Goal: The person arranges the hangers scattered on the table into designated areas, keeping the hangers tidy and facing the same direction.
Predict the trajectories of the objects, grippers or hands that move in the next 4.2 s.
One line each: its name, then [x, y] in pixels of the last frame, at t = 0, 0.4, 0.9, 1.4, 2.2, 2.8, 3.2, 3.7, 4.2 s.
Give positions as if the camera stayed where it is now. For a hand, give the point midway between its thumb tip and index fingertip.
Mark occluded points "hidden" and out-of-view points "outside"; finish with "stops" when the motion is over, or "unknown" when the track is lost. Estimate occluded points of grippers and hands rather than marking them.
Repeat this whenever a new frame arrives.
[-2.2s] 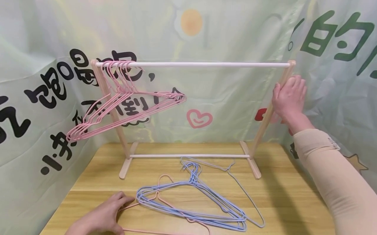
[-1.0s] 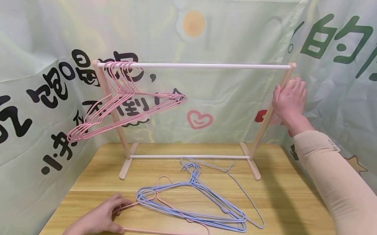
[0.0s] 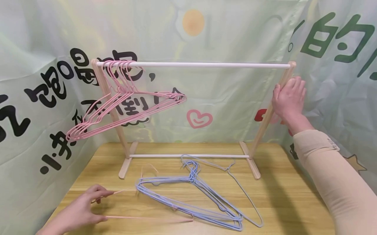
pink wire hanger: [138, 202] [124, 194] [110, 185] [106, 178] [106, 158] [117, 125] [126, 106] [133, 107] [134, 108]
left hand: [114, 208] [101, 201] [89, 194] [82, 187] [78, 172] [96, 134] [110, 116] [119, 116] [119, 117]

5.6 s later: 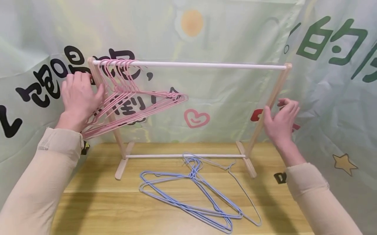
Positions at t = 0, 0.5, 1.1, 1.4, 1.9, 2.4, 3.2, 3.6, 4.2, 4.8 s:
blue wire hanger: [224, 183] [224, 183] [226, 186] [228, 185] [232, 189] [237, 192] [249, 155] [264, 129] [269, 108] [268, 114]
right hand: [278, 104] [238, 152] [236, 191] [242, 196] [247, 198] [250, 203] [265, 170] [282, 143] [286, 119] [287, 124]

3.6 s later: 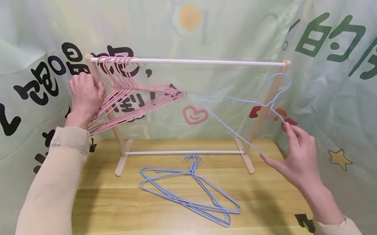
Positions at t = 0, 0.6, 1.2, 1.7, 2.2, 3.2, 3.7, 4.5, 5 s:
blue wire hanger: [261, 127] [267, 105] [266, 111] stops
right hand: [279, 140] [283, 116] [284, 122] [284, 122] [280, 122] [238, 152] [216, 177] [206, 193] [208, 195]

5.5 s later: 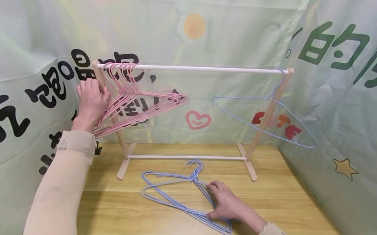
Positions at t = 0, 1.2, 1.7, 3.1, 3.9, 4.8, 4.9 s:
blue wire hanger: [193, 196] [191, 195] [191, 192] [220, 139] [256, 109] [259, 116] [260, 117]
right hand: [210, 202] [208, 200] [208, 196] [238, 149] [275, 121] [275, 127] [276, 127]

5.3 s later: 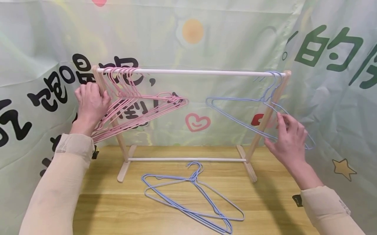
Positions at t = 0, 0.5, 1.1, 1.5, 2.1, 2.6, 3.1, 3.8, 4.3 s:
blue wire hanger: [194, 198] [194, 198] [194, 198] [194, 198] [194, 198] [195, 198] [195, 197] [198, 194] [199, 186]
right hand: [277, 128] [274, 131] [245, 156] [227, 177] [216, 200] [214, 203] [215, 203] [218, 200] [220, 196]

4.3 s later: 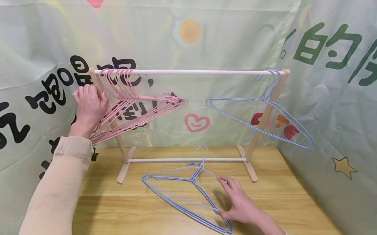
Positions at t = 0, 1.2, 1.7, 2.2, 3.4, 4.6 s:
blue wire hanger: [199, 187] [232, 150] [242, 132] [249, 115] [251, 117] [256, 117]
right hand: [220, 196] [246, 164] [260, 146] [267, 128] [271, 130] [269, 131]

